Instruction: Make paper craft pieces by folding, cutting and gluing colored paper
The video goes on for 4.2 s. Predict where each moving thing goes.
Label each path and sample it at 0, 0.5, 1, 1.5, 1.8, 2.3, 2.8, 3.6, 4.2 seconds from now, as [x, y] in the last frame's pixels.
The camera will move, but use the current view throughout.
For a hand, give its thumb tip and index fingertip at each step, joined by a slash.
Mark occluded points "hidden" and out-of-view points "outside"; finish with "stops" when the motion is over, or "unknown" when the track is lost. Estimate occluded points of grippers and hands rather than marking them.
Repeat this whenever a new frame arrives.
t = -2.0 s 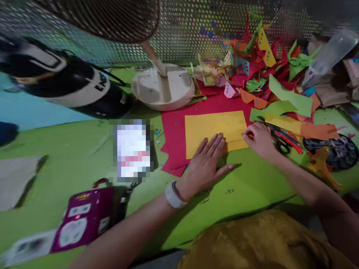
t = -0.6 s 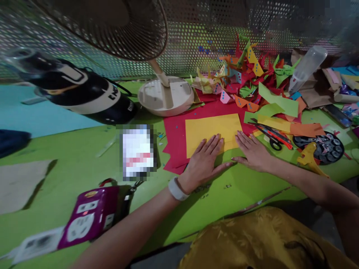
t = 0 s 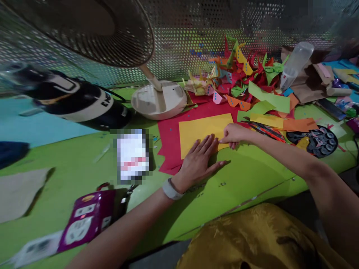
folded yellow paper: [221, 142] [223, 141] [221, 142] [209, 145] [219, 141] [213, 144] [207, 145] [218, 135] [223, 146]
left hand: [225, 164]/[219, 139] [224, 165]/[219, 139] [225, 163]/[219, 138] [191, 153]/[184, 143] [223, 139]/[213, 148] [207, 147]/[193, 157] [191, 141]/[178, 155] [214, 131]/[212, 137] [221, 139]/[215, 147]
right hand: [218, 145]/[226, 144] [226, 143]/[236, 140] [218, 143]/[230, 140] [220, 143]/[230, 141] [218, 142]/[228, 141] [219, 142]/[230, 140] [221, 141]/[225, 135] [233, 134]/[220, 128] [234, 138]/[219, 132]

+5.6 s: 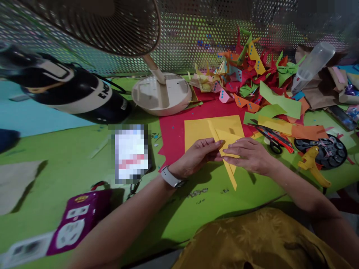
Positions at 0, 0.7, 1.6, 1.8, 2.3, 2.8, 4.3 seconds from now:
folded yellow paper: [227, 152] [229, 147] [229, 145] [227, 141] [226, 142] [225, 142] [231, 144]
left hand: [225, 145]/[222, 149] [232, 156]/[228, 159] [231, 150]/[229, 159] [221, 141]/[223, 150] [226, 145]/[221, 156] [231, 150]/[228, 152] [231, 148]/[226, 151]
right hand: [231, 160]/[223, 161] [227, 156]/[227, 152] [226, 154]/[224, 133] [233, 142]/[241, 126] [232, 141]/[237, 142] [231, 144]/[236, 142] [233, 138]/[235, 143]

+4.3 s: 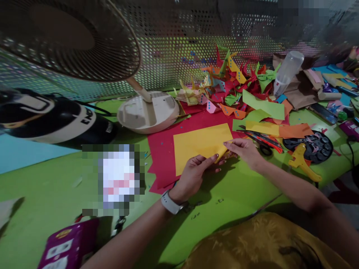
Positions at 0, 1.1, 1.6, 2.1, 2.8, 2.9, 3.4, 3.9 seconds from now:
folded yellow paper: [220, 152] [213, 156] [216, 153] [214, 151] [213, 152] [213, 151] [214, 144] [223, 159]
left hand: [220, 157]/[217, 160] [217, 156]/[215, 158] [217, 155]/[212, 160] [217, 159]/[218, 154] [218, 164]/[218, 164] [217, 163]/[215, 165] [208, 149]/[206, 151] [221, 165]/[217, 153]
right hand: [221, 147]/[225, 151] [216, 155]/[224, 156] [221, 150]/[225, 154] [220, 162]/[228, 163] [219, 162]/[230, 164] [220, 160]/[231, 161] [219, 151]/[226, 155] [221, 153]/[240, 157]

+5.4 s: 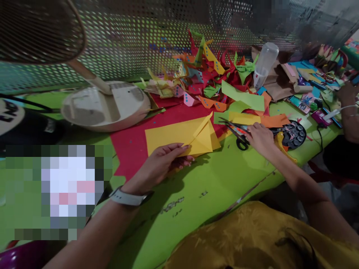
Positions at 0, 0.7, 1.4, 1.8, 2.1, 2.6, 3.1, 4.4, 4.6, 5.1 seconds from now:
folded yellow paper: [200, 139] [199, 140] [201, 144] [207, 137] [207, 142] [174, 127] [173, 128] [182, 131] stops
black-handled scissors: [238, 136] [242, 135] [219, 129] [227, 123] [220, 130] [211, 151] [209, 155] stops
left hand: [193, 148]/[189, 151] [192, 146]/[188, 151] [196, 150]/[194, 157] [193, 147]/[192, 140] [206, 156]/[205, 161] [176, 138]/[178, 143] [175, 138]/[177, 146] [184, 140]/[188, 148] stops
right hand: [247, 133]/[248, 131] [248, 146]/[251, 144] [213, 140]/[224, 121] [219, 132]/[234, 111] [213, 138]/[227, 116] [209, 166]/[216, 152] [206, 169]/[210, 159] [203, 168]/[210, 161] stops

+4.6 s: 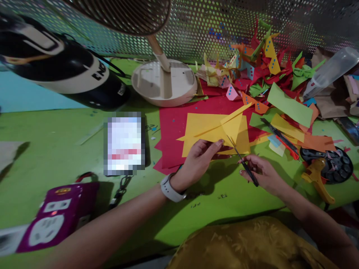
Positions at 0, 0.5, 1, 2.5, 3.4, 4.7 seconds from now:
folded yellow paper: [225, 129] [225, 129] [228, 132] [232, 136] [233, 136] [241, 140]
black-handled scissors: [243, 161] [243, 161] [243, 160] [243, 158] [243, 159] [270, 138]
left hand: [226, 141]/[225, 147] [226, 141]/[224, 148] [228, 143]/[226, 153] [234, 148]/[234, 161] [233, 150]/[233, 161] [239, 150]/[233, 156]
right hand: [235, 174]/[238, 167] [236, 173]/[239, 168] [235, 174]/[239, 167] [237, 171]/[239, 166] [236, 173]/[239, 166] [270, 149]/[272, 145]

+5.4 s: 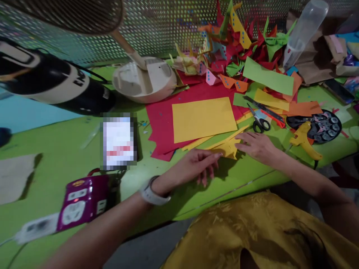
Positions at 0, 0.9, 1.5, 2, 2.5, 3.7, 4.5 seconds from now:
left hand: [224, 155]/[218, 170] [214, 146]/[217, 145] [215, 145]/[216, 144] [216, 148]/[220, 144] [218, 158]/[225, 155] [231, 166]/[229, 155] [229, 162]/[229, 156]
right hand: [241, 143]/[235, 147] [234, 141]/[231, 140] [233, 144]/[232, 146] [234, 146]/[233, 142] [234, 143]/[233, 140] [234, 143]/[231, 141] [236, 146]/[239, 145]

